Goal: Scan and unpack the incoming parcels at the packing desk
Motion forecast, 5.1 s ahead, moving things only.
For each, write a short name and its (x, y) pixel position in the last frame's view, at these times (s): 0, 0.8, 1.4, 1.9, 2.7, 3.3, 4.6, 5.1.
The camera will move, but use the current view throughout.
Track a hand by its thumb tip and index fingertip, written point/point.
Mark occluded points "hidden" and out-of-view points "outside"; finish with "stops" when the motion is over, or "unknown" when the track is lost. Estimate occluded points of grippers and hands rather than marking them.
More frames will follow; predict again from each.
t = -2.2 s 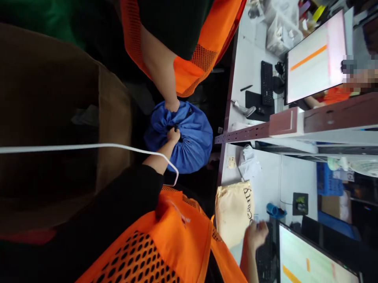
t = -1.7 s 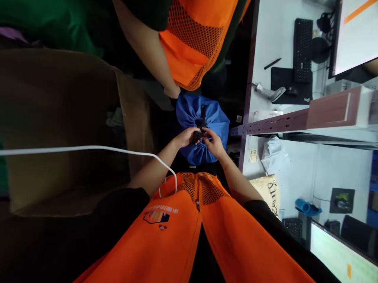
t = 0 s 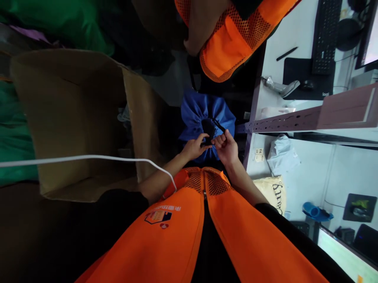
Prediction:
left hand: (211, 146)/(209, 137) (210, 136)/(204, 141) (211, 133)/(210, 129) (210, 128)/(211, 126) (209, 135)/(210, 136) (197, 133)/(203, 128) (192, 136)/(185, 138) (179, 122)/(177, 127)
right hand: (227, 127)/(226, 141) (217, 117)/(218, 112) (211, 127)/(212, 130) (209, 126)/(216, 133) (211, 108)/(217, 117) (204, 134)/(205, 133) (234, 123)/(231, 129) (265, 111)/(259, 115)

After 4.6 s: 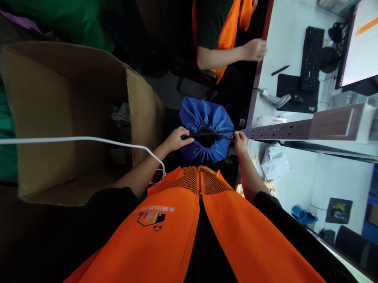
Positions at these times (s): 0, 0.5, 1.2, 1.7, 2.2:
left hand: (194, 139)/(187, 141) (183, 125)/(180, 130) (170, 119)/(164, 119) (155, 107)/(154, 105) (185, 118)/(188, 126)
right hand: (235, 129)/(231, 135) (263, 120)/(257, 123) (289, 158)/(283, 166) (261, 160)/(261, 161) (192, 154)/(186, 148)

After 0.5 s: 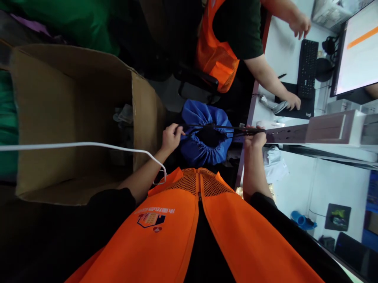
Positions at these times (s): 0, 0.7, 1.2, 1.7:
left hand: (185, 127)/(182, 132) (173, 120)/(167, 120) (160, 109)/(159, 107) (190, 118)/(192, 126)
right hand: (262, 124)/(256, 127) (287, 159)/(282, 168) (260, 162)/(261, 163) (194, 153)/(188, 149)

